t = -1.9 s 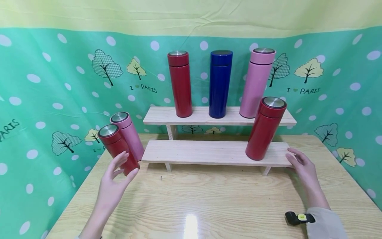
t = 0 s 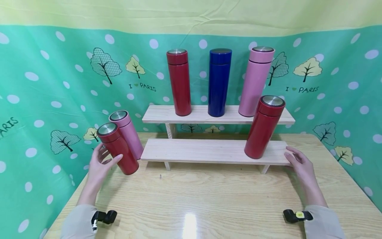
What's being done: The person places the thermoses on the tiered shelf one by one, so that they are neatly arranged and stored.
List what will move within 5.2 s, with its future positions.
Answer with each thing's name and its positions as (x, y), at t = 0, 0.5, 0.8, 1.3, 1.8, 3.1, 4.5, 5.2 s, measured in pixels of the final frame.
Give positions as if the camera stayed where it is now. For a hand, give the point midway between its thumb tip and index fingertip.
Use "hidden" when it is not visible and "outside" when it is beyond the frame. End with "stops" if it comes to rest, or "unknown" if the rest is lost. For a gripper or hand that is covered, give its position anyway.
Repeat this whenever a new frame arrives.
red thermos: (118, 148) (118, 148) (118, 148) (113, 149) (105, 145) (133, 138) (181, 130) (198, 128)
left hand: (107, 148) (110, 147) (112, 148) (108, 148) (101, 147) (131, 141) (178, 131) (195, 127)

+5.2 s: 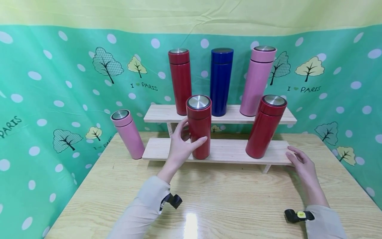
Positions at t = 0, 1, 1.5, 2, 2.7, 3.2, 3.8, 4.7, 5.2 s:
red thermos: (200, 127) (219, 125) (224, 126) stops
left hand: (196, 127) (215, 123) (221, 123) (222, 123) (222, 123) (219, 124) (200, 128) (142, 138) (124, 139)

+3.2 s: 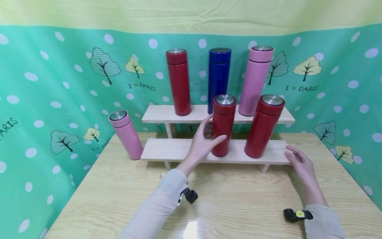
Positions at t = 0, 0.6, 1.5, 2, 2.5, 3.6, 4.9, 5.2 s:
pink thermos: (127, 135) (127, 135) (127, 135) (127, 135) (127, 135) (126, 134) (123, 133) (118, 131)
left hand: (217, 124) (198, 128) (140, 138) (121, 140) (116, 140) (120, 133) (117, 131) (113, 129)

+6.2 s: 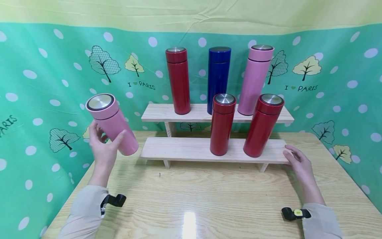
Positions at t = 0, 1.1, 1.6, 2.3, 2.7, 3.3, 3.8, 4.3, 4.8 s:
pink thermos: (113, 124) (147, 123) (163, 123) (180, 121) (184, 123) stops
left hand: (109, 122) (143, 122) (157, 119) (175, 118) (180, 119) (180, 118) (179, 119) (178, 122) (171, 131)

